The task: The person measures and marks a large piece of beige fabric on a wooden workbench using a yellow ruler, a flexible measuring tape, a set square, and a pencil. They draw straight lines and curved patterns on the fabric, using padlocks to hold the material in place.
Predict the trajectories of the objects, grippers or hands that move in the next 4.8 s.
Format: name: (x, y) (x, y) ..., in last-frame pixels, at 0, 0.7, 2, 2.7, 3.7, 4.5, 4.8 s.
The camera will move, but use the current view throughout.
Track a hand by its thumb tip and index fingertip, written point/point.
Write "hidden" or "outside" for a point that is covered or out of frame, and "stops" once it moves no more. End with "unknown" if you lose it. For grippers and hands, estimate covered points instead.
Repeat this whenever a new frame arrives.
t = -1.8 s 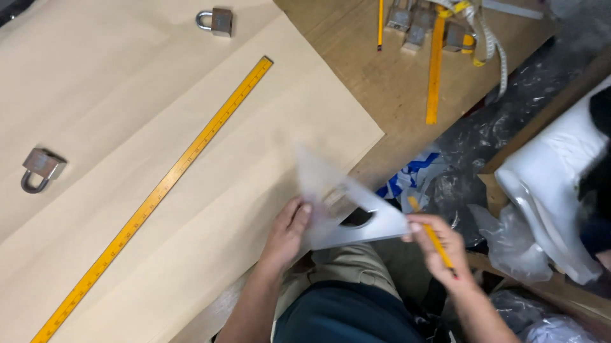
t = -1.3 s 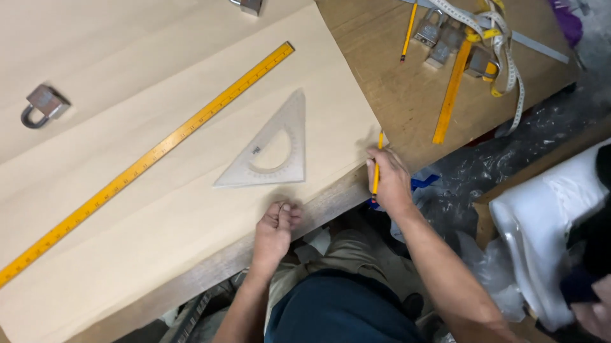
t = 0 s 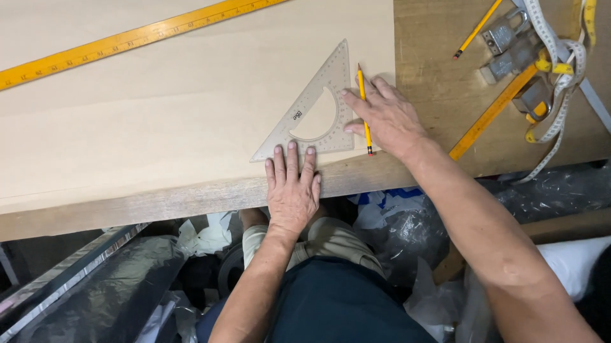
clear triangular set square: (315, 116) (314, 117) (316, 117) (318, 117) (316, 118) (312, 105) (286, 41)
yellow pencil: (365, 109) (365, 109) (365, 109) (365, 109) (372, 89) (369, 134) (379, 132)
long yellow ruler: (95, 50) (95, 50) (95, 50) (95, 50) (95, 50) (95, 50) (94, 31)
left hand: (320, 174)/(312, 147) (319, 175)/(309, 147) (318, 177)/(309, 149) (341, 122)/(340, 85) (338, 122)/(337, 86) (336, 107)/(335, 70) (313, 42)/outside
right hand: (348, 131)/(344, 94) (347, 134)/(344, 96) (346, 137)/(342, 93) (346, 135)/(344, 92) (364, 82)/(356, 67) (360, 130)/(364, 106) (372, 123)/(370, 103)

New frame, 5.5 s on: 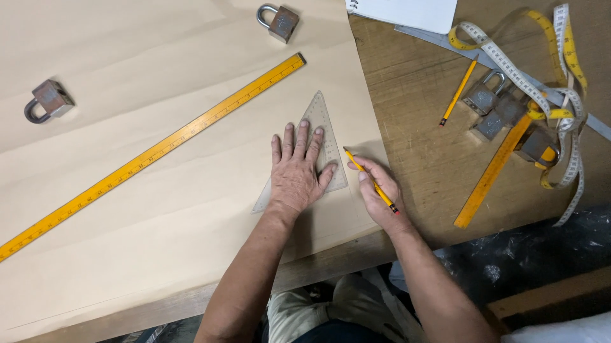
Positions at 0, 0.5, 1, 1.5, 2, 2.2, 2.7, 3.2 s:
clear triangular set square: (307, 162) (308, 160) (309, 161) (306, 163) (233, 212) (230, 216) (226, 230) (169, 149)
yellow pencil: (371, 180) (359, 143) (347, 125) (397, 251) (316, 259) (258, 257) (247, 260) (291, 270)
left hand: (336, 166)/(321, 129) (337, 166)/(321, 129) (335, 167)/(320, 131) (334, 169)/(318, 133) (212, 231)/(187, 209) (196, 234)/(187, 225) (195, 250)/(196, 235) (129, 161)/(127, 161)
right hand: (363, 175)/(354, 158) (352, 139)/(342, 122) (337, 124)/(329, 106) (381, 251)/(370, 230) (308, 263)/(301, 246) (259, 262)/(258, 236) (253, 267)/(264, 235) (295, 276)/(304, 250)

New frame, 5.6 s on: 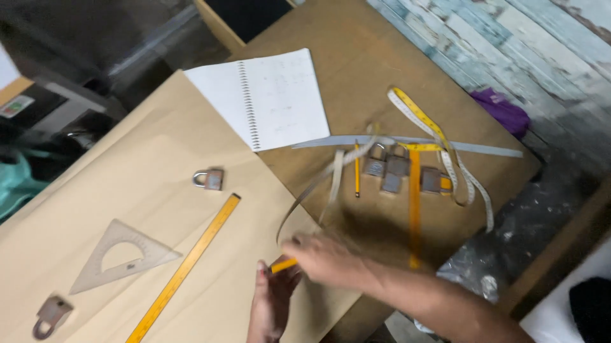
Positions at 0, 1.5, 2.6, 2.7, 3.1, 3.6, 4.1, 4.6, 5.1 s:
yellow pencil: (289, 263) outside (329, 320) (339, 333) (319, 315) (335, 321) (344, 314) (356, 321) (356, 321)
yellow and white measuring tape: (401, 145) outside outside outside outside outside outside outside outside
right hand: (305, 249)/(291, 250) outside (351, 318)/(331, 292) (355, 337)/(341, 315) (307, 323)/(308, 331) (323, 327)/(318, 324) (338, 319)/(337, 319) (347, 326)/(353, 330) (348, 325)/(352, 333)

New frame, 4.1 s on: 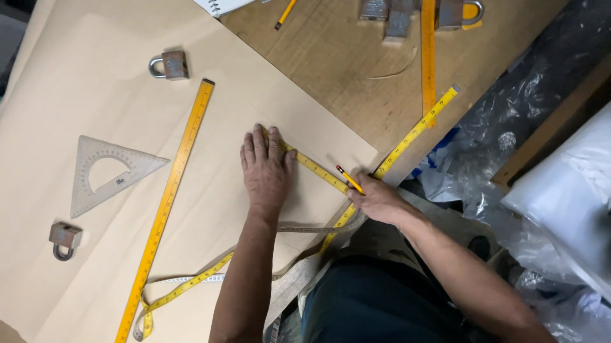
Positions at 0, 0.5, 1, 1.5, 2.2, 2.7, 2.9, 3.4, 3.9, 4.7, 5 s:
yellow pencil: (356, 186) (369, 190) (369, 190) (368, 188) (367, 189) (371, 186) (384, 159) (301, 112) (285, 120) (322, 155) (281, 153)
yellow and white measuring tape: (282, 250) (284, 257) (283, 256) (284, 255) (283, 255) (284, 253) (290, 251) (296, 246) (299, 246) (272, 251) (270, 250)
left hand: (294, 150)/(273, 129) (301, 157)/(274, 133) (304, 158)/(275, 132) (305, 158)/(277, 131) (306, 159)/(277, 129) (306, 158)/(277, 130) (306, 157)/(277, 130) (308, 158)/(280, 130) (308, 158)/(279, 130) (248, 181)/(237, 167) (245, 161)/(243, 156)
right hand: (350, 191)/(349, 192) (360, 195)/(367, 200) (361, 195)/(366, 202) (362, 193)/(365, 199) (362, 192)/(368, 197) (365, 191)/(372, 200) (374, 145)/(369, 161) (286, 116)/(277, 112) (274, 120)/(265, 116) (319, 156)/(310, 148) (284, 150)/(273, 138)

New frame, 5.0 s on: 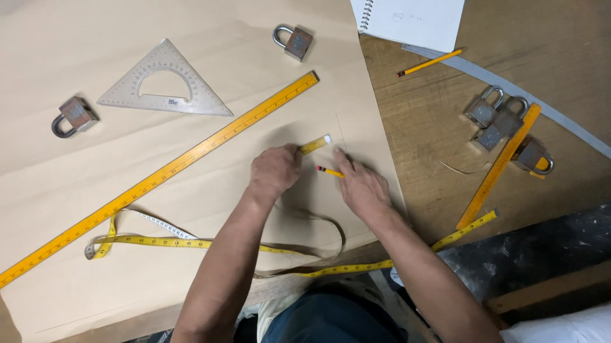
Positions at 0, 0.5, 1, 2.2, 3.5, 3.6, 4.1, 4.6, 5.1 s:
clear triangular set square: (165, 86) (165, 86) (165, 86) (165, 86) (165, 86) (165, 86) (165, 86) (161, 87) (142, 95)
yellow pencil: (337, 174) (335, 160) (335, 158) (353, 164) (381, 201) (363, 224) (301, 262) (296, 299) (266, 301)
yellow and white measuring tape: (267, 250) (270, 247) (272, 248) (277, 248) (238, 243) (228, 247) (161, 249) (160, 244) (156, 242)
left hand: (296, 159)/(294, 152) (307, 147)/(303, 147) (307, 143)/(301, 146) (305, 139)/(300, 147) (288, 175)/(289, 178) (282, 208)/(276, 201) (170, 260)/(163, 260) (162, 114)/(173, 89) (144, 122)/(147, 101)
right hand: (343, 175)/(338, 158) (341, 164)/(338, 140) (342, 163)/(339, 140) (346, 163)/(336, 150) (374, 198)/(362, 182) (356, 224)/(349, 206) (294, 264)/(288, 247) (289, 295)/(293, 278) (251, 306)/(273, 291)

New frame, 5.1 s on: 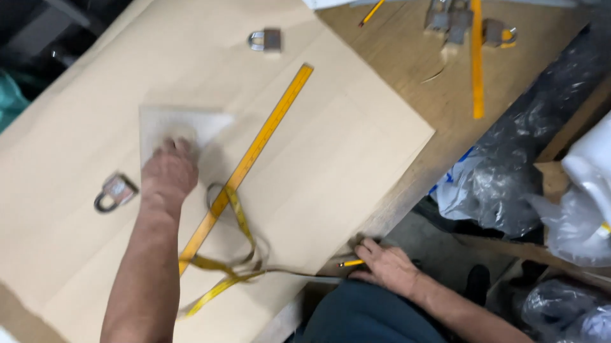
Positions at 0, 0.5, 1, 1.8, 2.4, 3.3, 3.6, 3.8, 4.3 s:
clear triangular set square: (174, 135) (177, 261) (261, 303) (167, 304) (312, 241) (349, 149) (350, 140) (350, 136) (349, 128)
yellow pencil: (359, 262) (310, 284) (141, 310) (232, 210) (283, 187) (338, 187) (330, 163) (329, 159) (330, 152)
yellow and white measuring tape: (239, 262) (253, 261) (193, 279) (186, 236) (193, 234) stops
left hand: (185, 157)/(178, 141) (208, 280)/(194, 266) (271, 299)/(256, 286) (190, 305)/(180, 297) (352, 240)/(328, 229) (330, 196)/(324, 180) (321, 174)/(316, 157) (321, 169)/(314, 152) (324, 160)/(315, 144)
right hand: (350, 273)/(360, 252) (312, 288)/(316, 281) (142, 325)/(155, 328) (236, 219)/(228, 217) (279, 196)/(262, 185) (367, 160)/(371, 132) (371, 146)/(356, 120) (372, 131)/(353, 104) (372, 123)/(351, 100)

